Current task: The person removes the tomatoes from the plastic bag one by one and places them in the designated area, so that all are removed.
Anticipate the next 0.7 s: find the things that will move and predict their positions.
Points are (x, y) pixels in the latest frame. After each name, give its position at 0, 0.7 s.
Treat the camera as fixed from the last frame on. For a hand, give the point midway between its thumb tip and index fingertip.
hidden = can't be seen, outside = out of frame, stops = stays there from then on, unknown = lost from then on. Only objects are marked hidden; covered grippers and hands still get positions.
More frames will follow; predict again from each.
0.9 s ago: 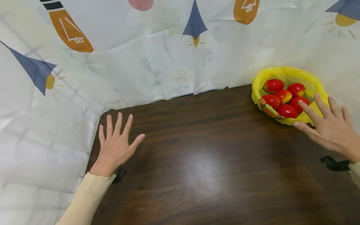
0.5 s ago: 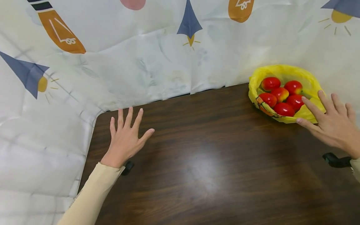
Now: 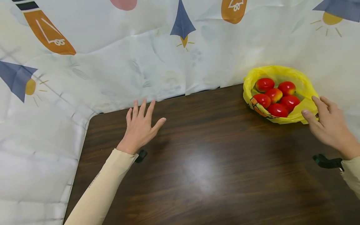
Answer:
left hand: (153, 109) (170, 96)
right hand: (309, 102) (318, 101)

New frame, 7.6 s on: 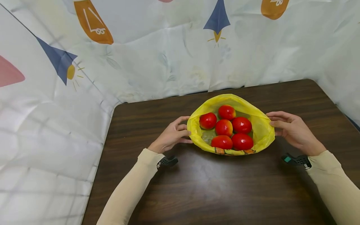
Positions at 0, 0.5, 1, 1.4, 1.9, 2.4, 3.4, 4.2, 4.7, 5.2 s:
yellow plastic bag: (230, 125) (216, 129) (206, 132) (201, 134) stops
red tomato: (242, 142) (229, 145) (219, 149) (215, 150) (215, 151) stops
red tomato: (241, 126) (229, 128) (219, 132) (215, 133) stops
left hand: (186, 126) (172, 130) (162, 133) (158, 134) (154, 127) (154, 126) (157, 129) stops
right hand: (265, 119) (250, 122) (239, 126) (233, 127) (244, 123) (235, 127) (211, 145) (211, 149) (209, 151) (209, 152)

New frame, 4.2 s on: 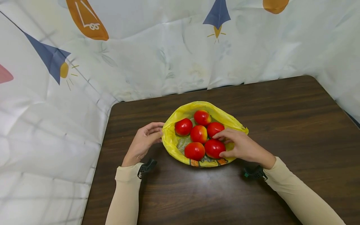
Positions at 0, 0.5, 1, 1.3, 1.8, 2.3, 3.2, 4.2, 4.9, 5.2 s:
red tomato: (215, 149) (214, 149) (213, 150) (213, 151) (214, 150) (217, 146) (238, 123) (254, 112) (258, 113) (258, 113)
right hand: (212, 149) (210, 151) (210, 151) (210, 152) (211, 152) (215, 147) (238, 123) (254, 112) (257, 113) (257, 114)

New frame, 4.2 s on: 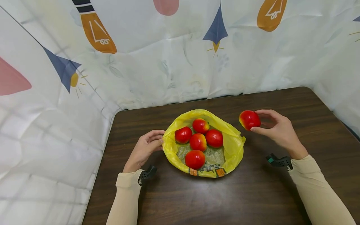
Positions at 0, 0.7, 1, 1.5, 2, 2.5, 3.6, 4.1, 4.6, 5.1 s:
right hand: (251, 121) (254, 121) (254, 123) (253, 124) (252, 124) (252, 122) (225, 123) (211, 127) (206, 132) (207, 132)

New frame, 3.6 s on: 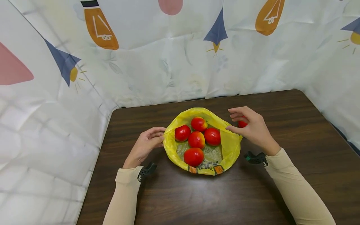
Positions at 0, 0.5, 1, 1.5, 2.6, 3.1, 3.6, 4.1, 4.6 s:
red tomato: (212, 136) (212, 136) (212, 136) (212, 136) (213, 136) (214, 134) (213, 131) (217, 127) (225, 121)
right hand: (224, 121) (211, 125) (205, 129) (207, 130) (207, 136) (208, 135) (209, 132) (213, 128) (222, 122)

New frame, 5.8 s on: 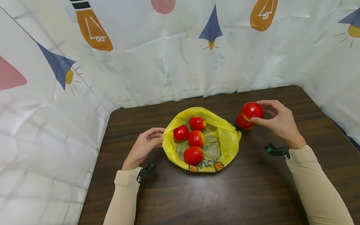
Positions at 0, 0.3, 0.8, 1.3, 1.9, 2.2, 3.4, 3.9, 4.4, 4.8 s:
red tomato: (253, 112) (256, 112) (261, 111) (262, 112) (263, 113) (263, 115) (262, 118) stops
right hand: (252, 111) (256, 111) (261, 111) (263, 112) (262, 113) (263, 114) (260, 117) (262, 116) (266, 113) (261, 114)

